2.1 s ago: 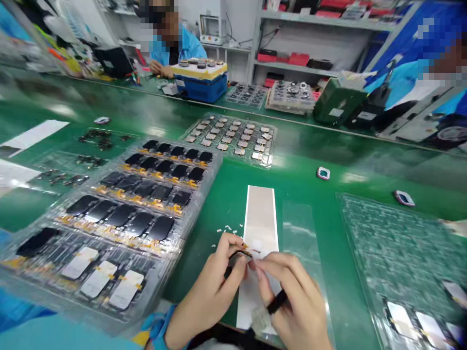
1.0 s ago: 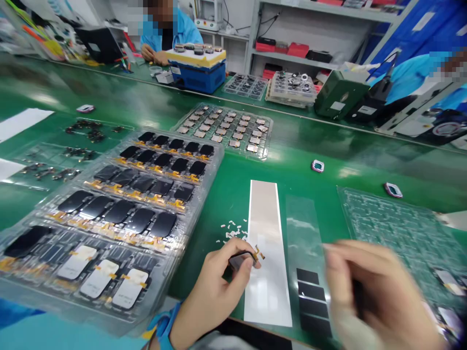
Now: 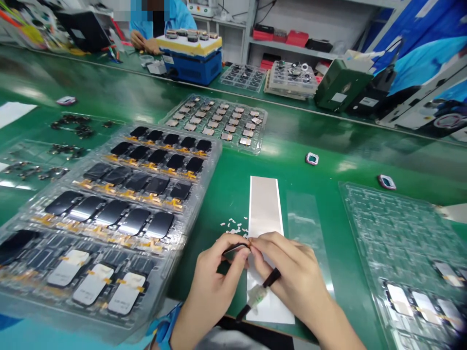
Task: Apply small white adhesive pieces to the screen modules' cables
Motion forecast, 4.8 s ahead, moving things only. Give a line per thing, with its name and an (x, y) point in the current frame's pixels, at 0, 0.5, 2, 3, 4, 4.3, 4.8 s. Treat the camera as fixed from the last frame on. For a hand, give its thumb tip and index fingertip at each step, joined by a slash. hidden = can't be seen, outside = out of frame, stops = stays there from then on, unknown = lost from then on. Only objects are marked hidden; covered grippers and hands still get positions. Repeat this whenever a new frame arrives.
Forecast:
black tweezers with taped grip: (261, 291) (279, 256) (287, 265) (299, 232) (342, 241) (348, 281) (346, 281)
screen module with orange cable: (235, 253) (252, 303) (242, 258) (251, 262) (258, 258) (263, 255) (268, 257)
left hand: (246, 249)/(251, 249) (266, 306)/(271, 311) (249, 256)/(245, 258) (262, 269)/(271, 255) (263, 259)/(272, 254) (269, 245)/(271, 249) (270, 246)/(276, 252)
right hand: (257, 250)/(246, 249) (266, 238)/(278, 258) (255, 259)/(259, 266) (279, 228)/(275, 233) (317, 236)/(322, 237) (327, 268)/(340, 275) (320, 267)/(336, 278)

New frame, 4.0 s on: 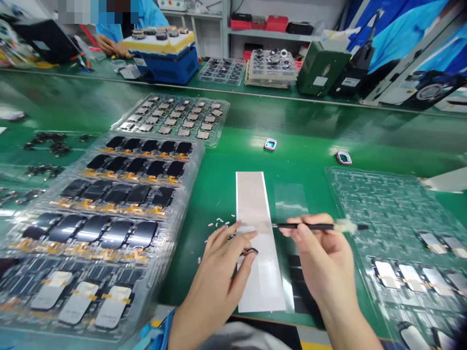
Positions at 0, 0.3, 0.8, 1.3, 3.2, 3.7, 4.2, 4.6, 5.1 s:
black tweezers with taped grip: (320, 227) (325, 265) (323, 266) (323, 268) hidden hidden hidden (256, 270) (249, 284)
screen module with orange cable: (247, 253) (249, 250) (253, 251) (252, 252) (17, 278) (22, 283) stops
screen module with orange cable: (6, 267) (6, 267) (6, 267) (6, 267) hidden outside (126, 264) (235, 253) (231, 252)
left hand: (250, 254)/(259, 248) (250, 241)/(255, 243) (251, 241)/(259, 245) (249, 243)/(257, 248) outside outside (167, 284)/(186, 272) (242, 250)/(243, 246) (243, 251)/(246, 252)
right hand: (297, 225)/(302, 225) (306, 255)/(317, 261) (300, 255)/(313, 264) (300, 255)/(311, 262) unknown

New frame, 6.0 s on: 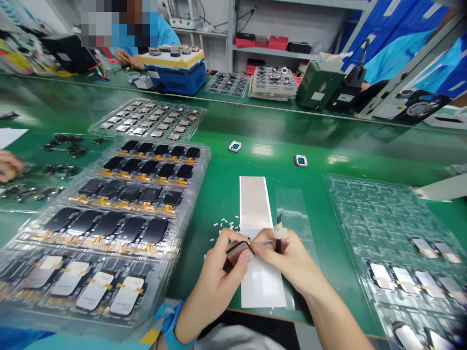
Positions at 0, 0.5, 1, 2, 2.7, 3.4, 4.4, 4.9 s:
black tweezers with taped grip: (279, 235) (279, 240) (280, 242) (308, 222) (306, 223) (326, 259) (325, 263) (293, 245)
screen module with orange cable: (239, 253) (239, 251) (241, 250) hidden hidden (259, 245) (255, 246) (252, 245)
left hand: (249, 250)/(245, 251) (244, 247)/(243, 249) (244, 245)/(244, 249) (269, 257)/(278, 255) (268, 259)/(281, 256) (255, 234)/(262, 238) (255, 235)/(257, 239) (258, 236)/(251, 237)
right hand: (250, 244)/(253, 256) (252, 245)/(252, 253) (253, 243)/(254, 255) (284, 223)/(289, 222) (284, 223)/(289, 223) (295, 249)/(303, 252) (298, 251)/(309, 254) unknown

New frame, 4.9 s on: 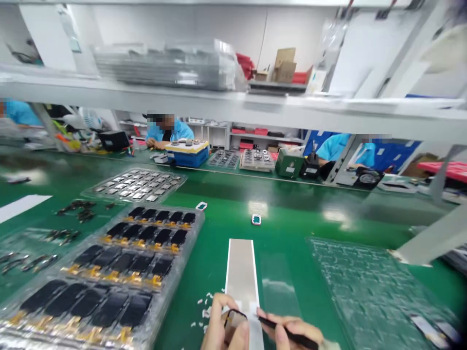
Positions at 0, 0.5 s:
black tweezers with taped grip: (275, 321) (257, 308)
screen module with orange cable: (235, 324) (229, 316)
left hand: (240, 310)/(236, 314) (226, 302)/(232, 309)

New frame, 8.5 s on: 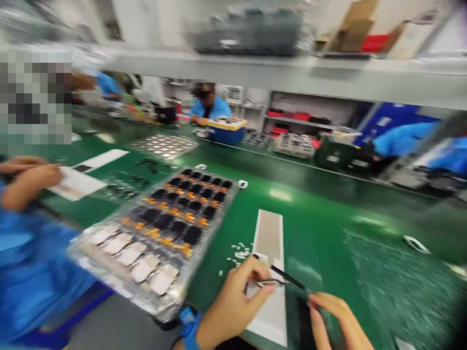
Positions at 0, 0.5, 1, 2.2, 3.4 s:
screen module with orange cable: (260, 286) (262, 269) hidden (256, 271) (258, 273)
left hand: (274, 287)/(271, 286) (267, 272)/(259, 265) unknown

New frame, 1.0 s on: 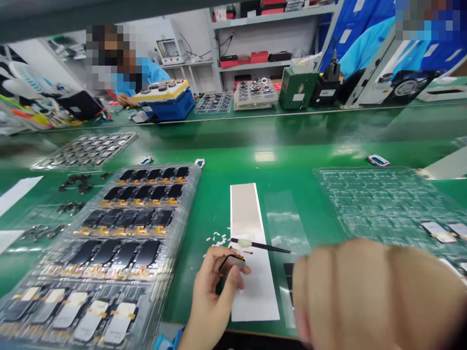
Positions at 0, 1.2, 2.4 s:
right hand: (291, 308)/(285, 319) (243, 258)/(234, 262) (231, 267)/(235, 273)

